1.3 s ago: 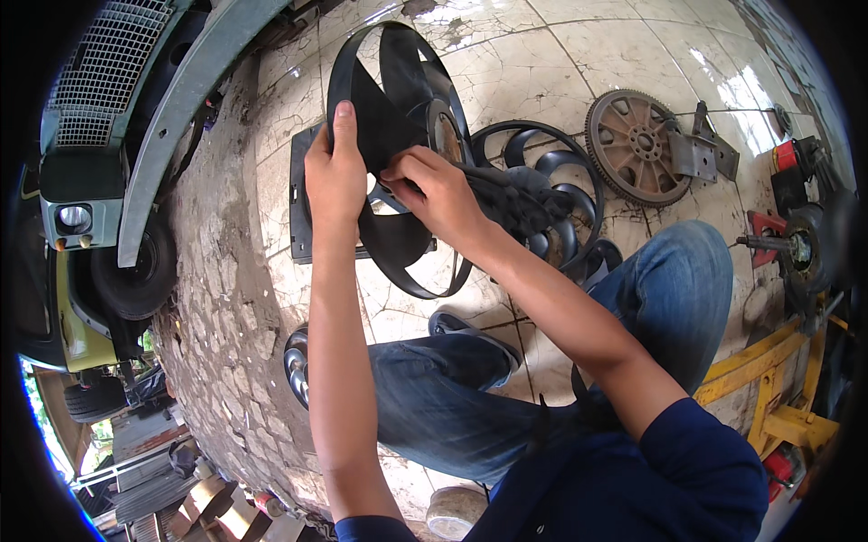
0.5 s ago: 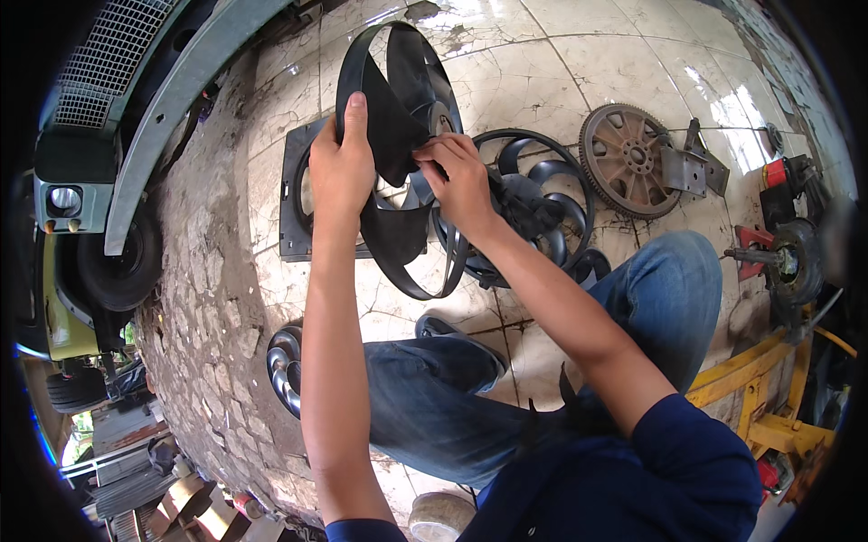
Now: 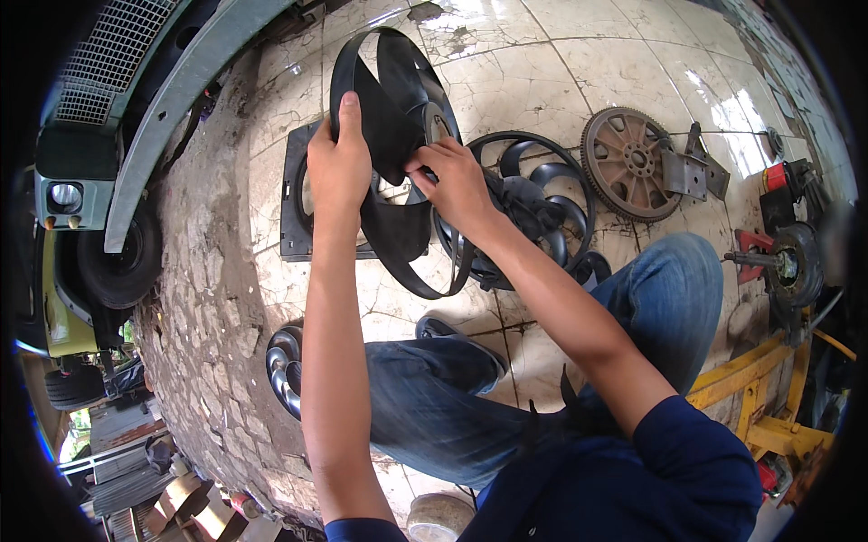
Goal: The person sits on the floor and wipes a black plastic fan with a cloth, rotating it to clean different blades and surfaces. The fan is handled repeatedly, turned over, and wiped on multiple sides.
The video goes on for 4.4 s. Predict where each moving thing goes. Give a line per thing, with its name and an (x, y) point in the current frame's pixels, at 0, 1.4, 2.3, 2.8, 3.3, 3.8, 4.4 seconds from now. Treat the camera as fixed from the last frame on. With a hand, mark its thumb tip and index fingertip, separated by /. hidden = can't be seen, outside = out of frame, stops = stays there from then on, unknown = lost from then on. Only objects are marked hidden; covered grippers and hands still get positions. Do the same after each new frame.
black plastic ring fan with rusty hub: (411, 138) (410, 146) (417, 140) (411, 158) (419, 141) (435, 132) (410, 158)
dark grey cloth: (522, 206) (524, 210) (529, 214) (539, 213) (513, 218) (505, 213) (516, 197)
left hand: (349, 93)/(348, 121) (366, 88)/(369, 123) (397, 189)/(378, 184) (374, 124)/(360, 145) (340, 117)/(356, 140) (348, 105)/(365, 130) (355, 105)/(380, 140)
right hand: (417, 171)/(415, 165) (422, 155)/(424, 147) (438, 147)/(438, 140) (433, 116)/(441, 108) (395, 168)/(394, 163) (381, 160)/(392, 144) (406, 83)/(433, 66)

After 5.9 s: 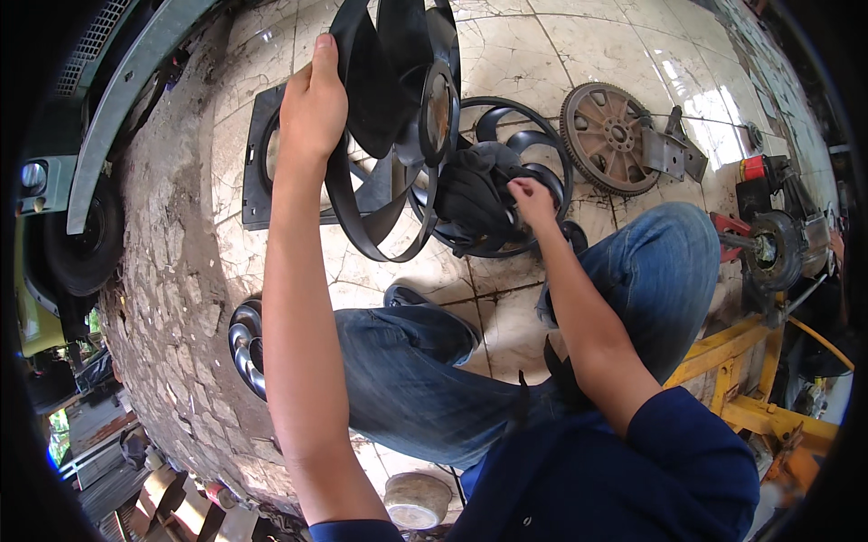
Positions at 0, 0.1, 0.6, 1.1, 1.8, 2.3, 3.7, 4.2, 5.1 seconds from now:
black plastic ring fan with rusty hub: (404, 119) (410, 118) (420, 112) (416, 101) (405, 96) (401, 79) (394, 90) (421, 89) (413, 90)
dark grey cloth: (477, 192) (482, 191) (485, 188) (476, 186) (468, 172) (481, 162) (502, 171) (505, 171) (504, 160)
left hand: (326, 31)/(342, 63) (329, 31)/(343, 64) (349, 22)/(354, 62) (330, 34)/(335, 71) (341, 24)/(351, 65) (323, 37)/(344, 69) (321, 36)/(342, 70) (336, 27)/(354, 69) (346, 25)/(361, 64)
right hand: (510, 181)/(511, 180) (502, 193)/(504, 192) (482, 205)/(488, 196) (485, 158)/(491, 159) (452, 150)/(464, 139) (377, 133)/(377, 106) (396, 114)/(400, 97) (403, 142)/(413, 126) (439, 112)/(441, 98)

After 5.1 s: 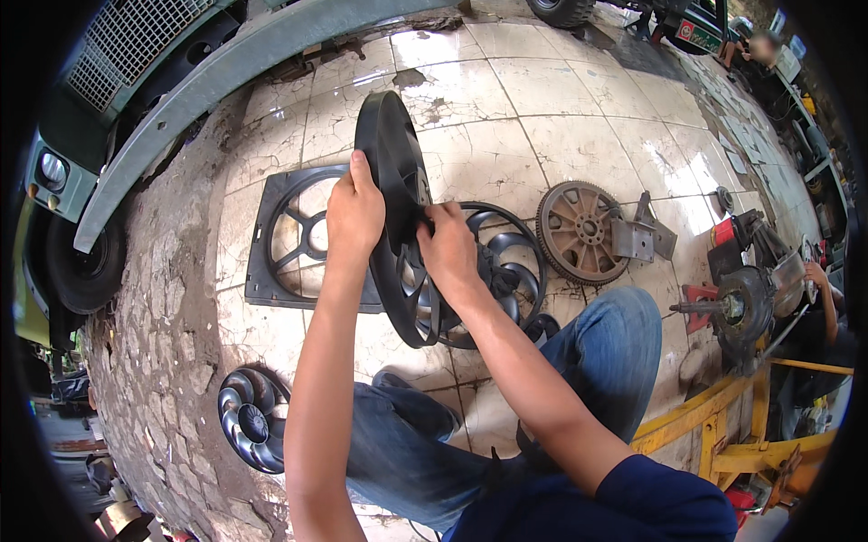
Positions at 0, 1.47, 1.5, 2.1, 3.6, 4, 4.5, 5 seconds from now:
black plastic ring fan with rusty hub: (404, 206) (386, 221) (387, 223) (378, 226) (372, 241) (373, 230) (382, 224) (372, 218)
dark grey cloth: (477, 264) (475, 272) (475, 273) (472, 265) (476, 276) (466, 281) (467, 272) (466, 271)
left hand: (356, 148)/(364, 177) (329, 159)/(350, 189) (333, 157)/(351, 188) (344, 231)/(320, 220) (336, 179)/(353, 179) (311, 182)/(344, 176) (321, 171)/(355, 194) (333, 166)/(353, 193)
right hand: (425, 222)/(427, 210) (407, 255)/(405, 245) (406, 257)/(403, 248) (516, 226)/(511, 218) (411, 245)/(408, 229) (373, 276)/(369, 262) (365, 268)/(362, 255) (372, 226)/(376, 212)

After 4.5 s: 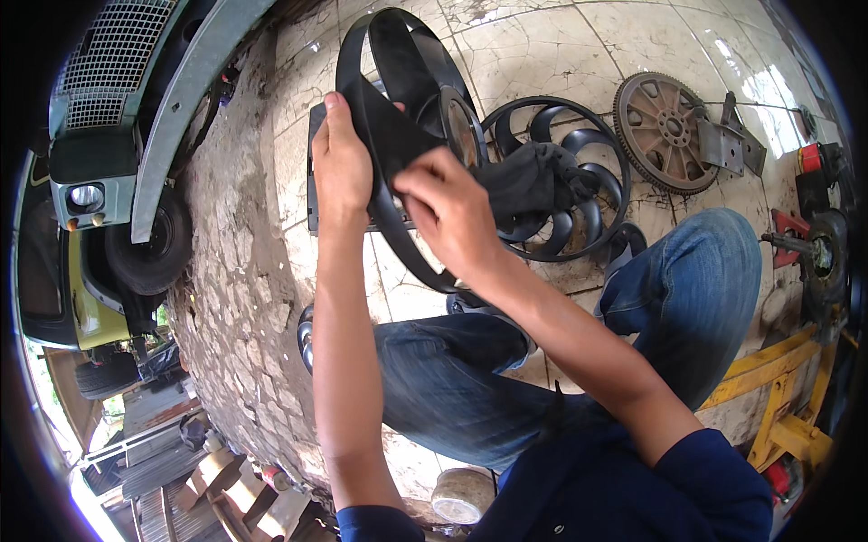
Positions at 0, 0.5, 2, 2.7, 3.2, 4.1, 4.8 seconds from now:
black plastic ring fan with rusty hub: (420, 135) (407, 131) (426, 139) (425, 140) (426, 143) (427, 152) (422, 163)
dark grey cloth: (529, 183) (528, 181) (546, 182) (545, 183) (547, 180) (531, 181) (537, 200)
left hand: (330, 95)/(384, 108) (342, 85)/(381, 107) (332, 86)/(381, 100) (323, 87)/(353, 101) (322, 85)/(357, 96) (359, 93)/(353, 89) (325, 97)/(303, 93)
right hand: (405, 190)/(396, 176) (406, 141)/(405, 124) (458, 137)/(467, 127) (448, 180)/(448, 169) (451, 159)/(451, 145) (548, 124)/(547, 118) (450, 222)/(456, 205)

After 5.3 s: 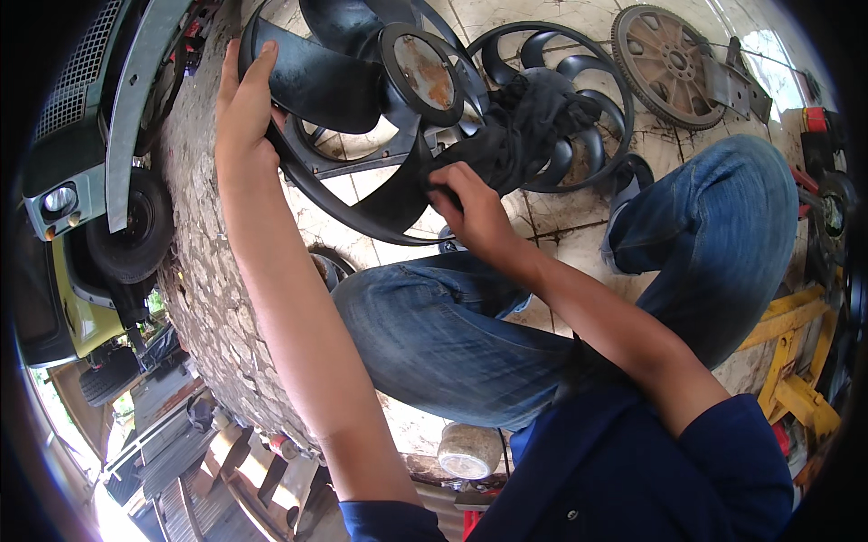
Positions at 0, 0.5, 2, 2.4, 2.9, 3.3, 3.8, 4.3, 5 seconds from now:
black plastic ring fan with rusty hub: (393, 92) (391, 87) (401, 46) (414, 44) (422, 44) (420, 45) (422, 43) (423, 42) (419, 30)
dark grey cloth: (522, 129) (530, 125) (537, 91) (546, 89) (554, 101) (554, 97) (555, 95) (552, 104) (544, 99)
left hand: (275, 43)/(244, 41) (265, 57)/(243, 51) (314, 35)/outside (318, 43)/(280, 6) (308, 46)/(272, 12) (312, 41)/(276, 8) (312, 39)/(276, 4) (314, 32)/(283, 4) (358, 9)/outside
right hand: (431, 194)/(432, 179) (421, 179)/(424, 162) (427, 62)/(427, 44) (461, 16)/(468, 10) (490, 63)/(498, 57) (466, 42)/(468, 33) (468, 30)/(470, 20) (477, 90)/(488, 82) (459, 95)/(468, 74)

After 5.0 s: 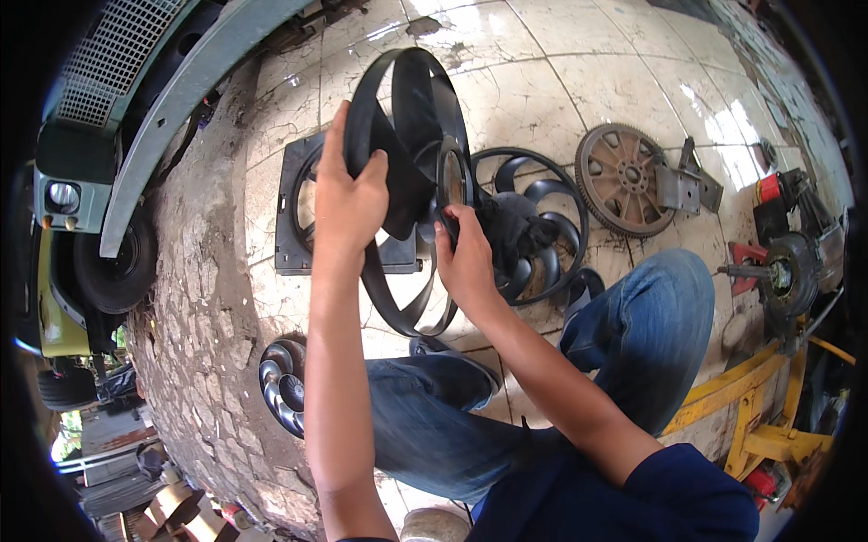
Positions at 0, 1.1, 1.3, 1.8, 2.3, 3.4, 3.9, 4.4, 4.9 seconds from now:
black plastic ring fan with rusty hub: (420, 179) (409, 191) (408, 198) (410, 209) (437, 183) (464, 184) (446, 228) (414, 236) (398, 237)
dark grey cloth: (509, 233) (477, 242) (483, 239) (489, 253) (504, 237) (510, 213) (511, 260) (590, 112) (579, 151)
left hand: (378, 154)/(346, 107) (372, 174)/(361, 108) (372, 178)/(357, 117) (347, 132)/(323, 117) (369, 153)/(354, 124) (398, 175)/(397, 146) (373, 145)/(357, 110) (338, 149)/(312, 143) (307, 163)/(291, 162)
right hand: (442, 227)/(451, 210) (436, 190)/(427, 185) (486, 188)/(469, 187) (441, 255)/(466, 227) (451, 213)/(476, 201) (519, 133)/(532, 139) (499, 227)/(509, 206) (611, 7)/(618, 6) (547, 31)/(553, 28)

